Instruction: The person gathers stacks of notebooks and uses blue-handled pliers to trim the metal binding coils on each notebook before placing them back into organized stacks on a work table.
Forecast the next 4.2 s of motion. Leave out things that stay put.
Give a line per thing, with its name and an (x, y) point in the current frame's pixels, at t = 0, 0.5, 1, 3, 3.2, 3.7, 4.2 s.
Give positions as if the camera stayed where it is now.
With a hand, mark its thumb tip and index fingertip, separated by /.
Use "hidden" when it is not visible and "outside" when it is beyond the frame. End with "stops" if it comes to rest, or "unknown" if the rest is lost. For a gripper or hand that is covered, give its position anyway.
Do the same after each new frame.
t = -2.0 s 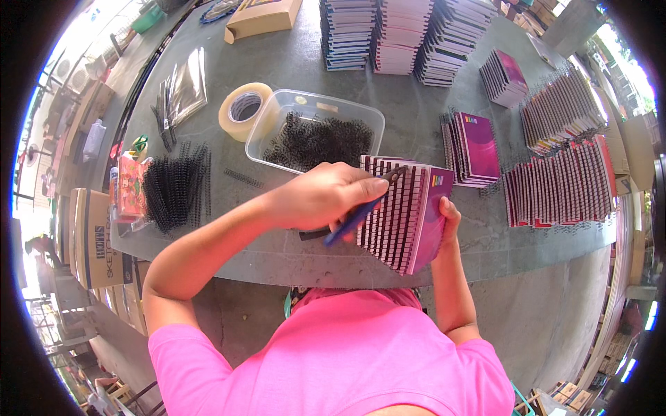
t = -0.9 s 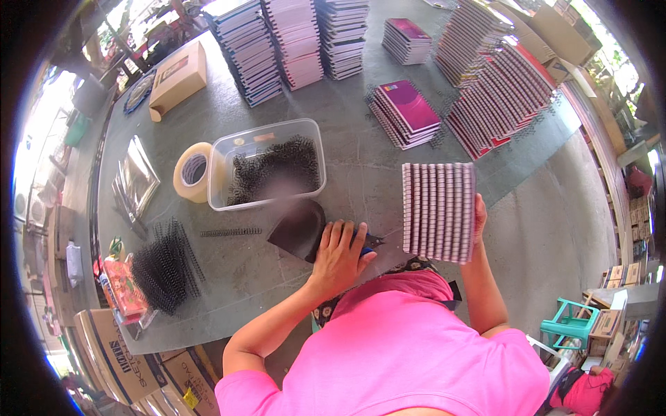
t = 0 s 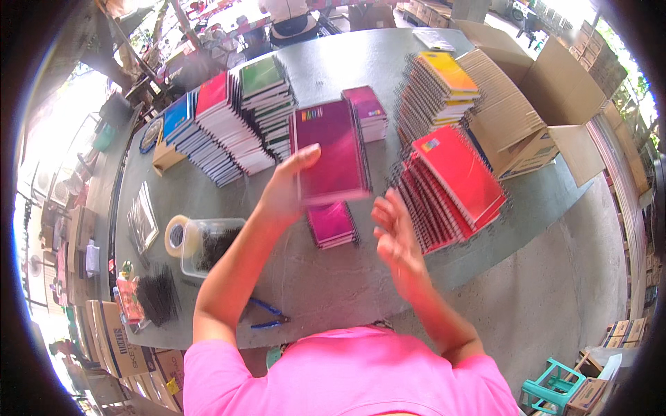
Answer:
stack of purple spiral notebooks: (330, 152) (367, 85) (371, 89) stops
stack of purple spiral notebooks: (332, 224) (332, 224) (332, 224) (338, 208) (337, 208) (358, 222) (376, 244)
left hand: (314, 149)/(331, 149) (362, 76)/(367, 86) (349, 77)/(350, 92) (325, 203)/(313, 208) (329, 203)/(330, 205) (337, 210)/(326, 207) (323, 231)/(326, 219)
right hand: (383, 242)/(380, 203) (376, 288)/(370, 282) (381, 283)/(373, 280) (341, 187)/(346, 192) (334, 201)/(341, 198) (378, 203)/(354, 209) (368, 237)/(344, 245)

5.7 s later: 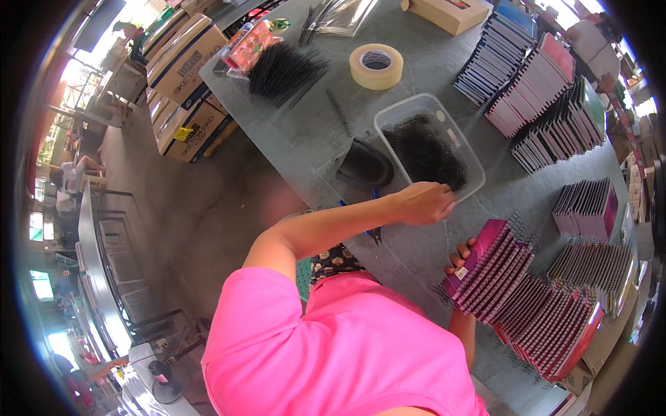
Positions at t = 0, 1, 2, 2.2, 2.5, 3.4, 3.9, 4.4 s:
blue-handled pliers: (373, 227) (388, 213) (442, 170) (442, 173) (431, 157) (440, 162) (436, 167) (443, 170)
stack of purple spiral notebooks: (487, 270) (506, 248) (478, 238) (474, 239) (478, 229) (473, 222) stops
left hand: (438, 212)/(443, 203) (385, 228)/(395, 197) (428, 171)/(446, 150) (420, 171)/(438, 155) (413, 160)/(430, 141) (421, 162)/(440, 142) (414, 168)/(430, 151) (415, 174)/(431, 157)
right hand: (493, 260)/(472, 242) (508, 236)/(488, 224) (511, 231)/(487, 216) (507, 230)/(483, 219) (510, 222)/(486, 212) (507, 211)/(482, 204) stops

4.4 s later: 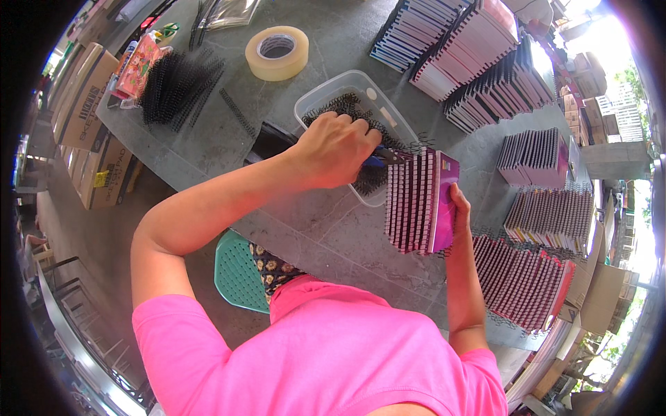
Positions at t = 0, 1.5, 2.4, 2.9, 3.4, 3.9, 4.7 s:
blue-handled pliers: (379, 157) (385, 147) (350, 140) (396, 140) (373, 121) (393, 123) (380, 164)
stack of purple spiral notebooks: (420, 201) (420, 204) (424, 201) (422, 205) (435, 201) (428, 202) (435, 209)
left hand: (348, 169)/(362, 145) (360, 153)/(373, 133) (345, 160)/(346, 138) (399, 166)/(406, 150) (390, 145)/(376, 136) (406, 137)/(391, 120) (388, 182)/(371, 169)
right hand: (454, 185)/(426, 179) (448, 188)/(421, 186) (452, 186)/(428, 181) (451, 188)/(428, 182) (471, 189)/(441, 176) (467, 192)/(438, 178) (475, 198)/(449, 178)

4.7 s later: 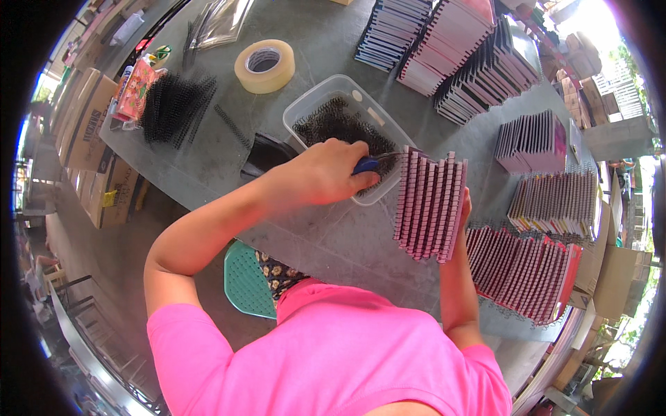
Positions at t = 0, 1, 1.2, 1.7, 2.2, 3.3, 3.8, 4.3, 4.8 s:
blue-handled pliers: (367, 163) (385, 201) (388, 182) (397, 185) (400, 211) (411, 189) (416, 198) (332, 243) (325, 226)
stack of purple spiral notebooks: (430, 204) (424, 211) (423, 207) (422, 208) (425, 213) (419, 216) (417, 218) (421, 212) (440, 238)
left hand: (376, 179)/(359, 169) (402, 186)/(379, 200) (403, 191)/(372, 182) (399, 200)/(380, 184) (409, 191)/(395, 224) (414, 193)/(394, 186) (411, 211)/(399, 184) (328, 255)/(336, 230) (414, 239)/(443, 210)
right hand: (470, 189)/(441, 171) (460, 195)/(429, 187) (458, 192)/(428, 182) (458, 198)/(427, 185) (458, 203)/(426, 191) (452, 200)/(424, 196) (450, 209)/(421, 198) (415, 238)/(444, 204) (433, 300)/(461, 269)

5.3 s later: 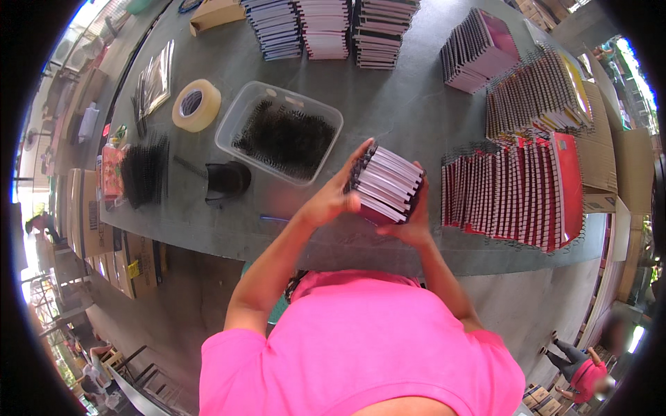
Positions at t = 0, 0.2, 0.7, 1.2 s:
stack of purple spiral notebooks: (386, 185) (386, 183) (391, 191) (409, 176)
left hand: (357, 205)/(372, 147) (329, 165)/(374, 146) (352, 159)/(383, 164) outside
right hand: (376, 228)/(418, 166) (376, 226)/(415, 167) (366, 219)/(405, 174) (439, 188)/(402, 163)

